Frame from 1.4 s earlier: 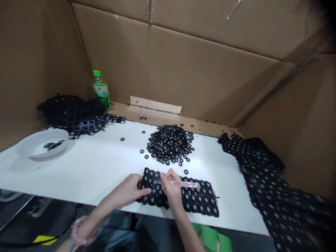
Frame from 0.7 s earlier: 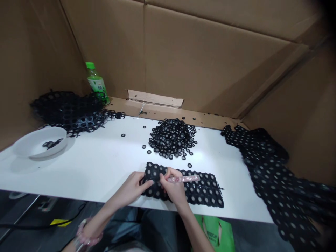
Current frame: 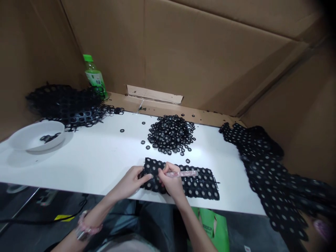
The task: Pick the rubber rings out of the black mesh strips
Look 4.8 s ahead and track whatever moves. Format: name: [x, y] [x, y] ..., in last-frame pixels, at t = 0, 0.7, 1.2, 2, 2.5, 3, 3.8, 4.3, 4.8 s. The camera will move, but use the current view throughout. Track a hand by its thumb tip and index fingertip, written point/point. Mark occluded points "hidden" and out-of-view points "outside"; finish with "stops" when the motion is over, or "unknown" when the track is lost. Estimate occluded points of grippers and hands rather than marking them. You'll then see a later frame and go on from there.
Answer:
pink glittery pen-shaped pick: [180, 174] [174, 179] [180, 174] [189, 173] [183, 175] [178, 178] [191, 176] [189, 175] [184, 179]
left hand: [152, 174]/[149, 181] [151, 176]/[150, 181] [151, 175]/[147, 181] [150, 172]/[148, 179] [155, 175]/[148, 179] [156, 175]/[153, 179] [161, 173]/[156, 177] [162, 174]/[155, 179] [162, 175]/[160, 176]
right hand: [159, 170]/[165, 177] [157, 172]/[163, 180] [158, 169]/[164, 176] [165, 166]/[172, 173] [164, 170]/[170, 177] [162, 172]/[168, 180] [170, 169]/[177, 176] [169, 170]/[174, 177] [167, 172]/[173, 180]

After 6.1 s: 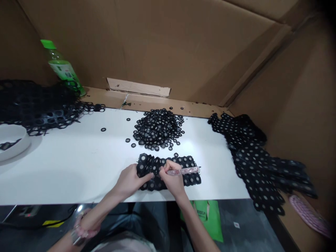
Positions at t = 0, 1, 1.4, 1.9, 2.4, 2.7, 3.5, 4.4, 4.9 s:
pink glittery pen-shaped pick: [181, 171] [185, 170] [189, 172] [184, 171] [183, 171] [180, 175] [188, 170] [185, 172] [196, 173]
left hand: [153, 173]/[147, 176] [152, 173]/[149, 175] [152, 172]/[149, 179] [157, 174]/[151, 178] [158, 172]/[149, 179] [157, 172]/[155, 171] [160, 171]/[152, 176] [161, 171]/[154, 175] [163, 169]/[157, 170]
right hand: [162, 168]/[168, 175] [164, 166]/[171, 173] [169, 166]/[175, 173] [166, 169]/[173, 175] [166, 169]/[172, 176] [165, 168]/[172, 177] [170, 166]/[176, 174] [168, 168]/[174, 175] [177, 164]/[183, 171]

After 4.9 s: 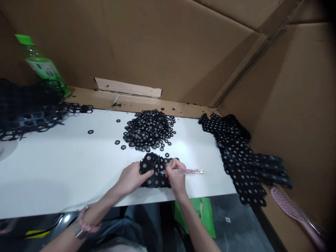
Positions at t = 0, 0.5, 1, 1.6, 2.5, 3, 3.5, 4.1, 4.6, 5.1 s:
black mesh strip with rubber rings: [159, 171] [161, 171] [159, 169] [161, 171] [161, 170] [158, 169] [151, 173] [142, 177] stops
pink glittery pen-shaped pick: [185, 172] [180, 171] [181, 171] [184, 171] [185, 173] [179, 176] [190, 172] [189, 174] [186, 175] [181, 178]
left hand: [153, 170]/[147, 172] [153, 173]/[153, 166] [156, 171]/[154, 163] [157, 172]/[155, 154] [158, 171]/[154, 155] [160, 171]/[155, 156] unknown
right hand: [167, 164]/[173, 170] [164, 168]/[170, 174] [164, 167]/[171, 173] [167, 167]/[172, 173] [168, 167]/[173, 174] [164, 169]/[170, 177] [171, 165]/[178, 172] [170, 168]/[176, 175] [170, 170]/[176, 178] [167, 170]/[172, 178]

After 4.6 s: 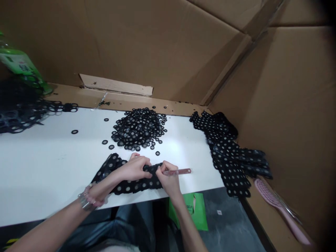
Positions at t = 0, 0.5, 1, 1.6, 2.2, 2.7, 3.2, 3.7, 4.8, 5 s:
black mesh strip with rubber rings: [130, 178] [130, 178] [131, 177] [130, 177] [129, 178] [120, 178] [126, 181] [224, 211] [159, 187] [159, 188]
pink glittery pen-shaped pick: [175, 172] [170, 176] [183, 172] [181, 171] [179, 172] [191, 176] [212, 195] [290, 251] [160, 168] [156, 170]
right hand: [159, 168]/[165, 175] [156, 168]/[161, 176] [165, 166]/[170, 173] [165, 167]/[169, 174] [163, 166]/[168, 175] [176, 162]/[180, 172] [200, 171]/[202, 183] [284, 227]/outside [142, 165]/[147, 171] [140, 166]/[145, 173]

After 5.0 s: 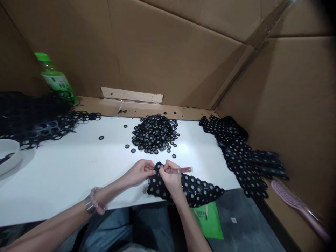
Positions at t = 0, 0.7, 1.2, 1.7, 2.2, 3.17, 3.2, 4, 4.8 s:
black mesh strip with rubber rings: [182, 186] [176, 186] [180, 186] [181, 190] [178, 166] [169, 165] stops
pink glittery pen-shaped pick: [177, 170] [231, 191] [225, 215] [237, 224] [232, 167] [165, 161] [165, 161] [173, 159] [173, 162]
left hand: [157, 172]/[155, 172] [159, 172]/[154, 172] [159, 178]/[155, 171] [153, 176]/[151, 169] [141, 167]/[138, 160] [140, 169]/[137, 161] [140, 169]/[137, 161] [140, 166]/[136, 159] [145, 167]/[141, 152]
right hand: [162, 167]/[168, 173] [227, 174]/[207, 166] [217, 198]/[218, 199] [222, 196]/[232, 205] [219, 154]/[225, 158] [146, 162]/[153, 166] [146, 162]/[153, 166] [156, 155]/[162, 161] [155, 158]/[162, 164]

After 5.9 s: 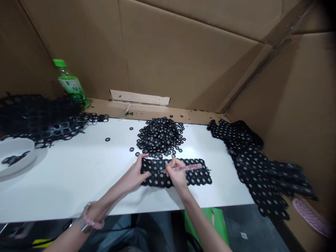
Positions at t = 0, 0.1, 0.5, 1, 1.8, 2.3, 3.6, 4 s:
pink glittery pen-shaped pick: [184, 167] [184, 168] [184, 170] [183, 170] [190, 169] [188, 170] [193, 171] [192, 170]
left hand: [147, 172]/[148, 158] [146, 173]/[148, 158] [155, 171]/[152, 158] [154, 172]/[152, 156] [153, 173]/[154, 159] [160, 172]/[157, 158] [166, 173]/[163, 159] [165, 173]/[162, 160]
right hand: [166, 163]/[173, 169] [166, 164]/[173, 170] [166, 166]/[173, 172] [166, 168]/[172, 172] [172, 164]/[179, 170] [171, 167]/[178, 173] [176, 168]/[182, 173] [176, 167]/[182, 173]

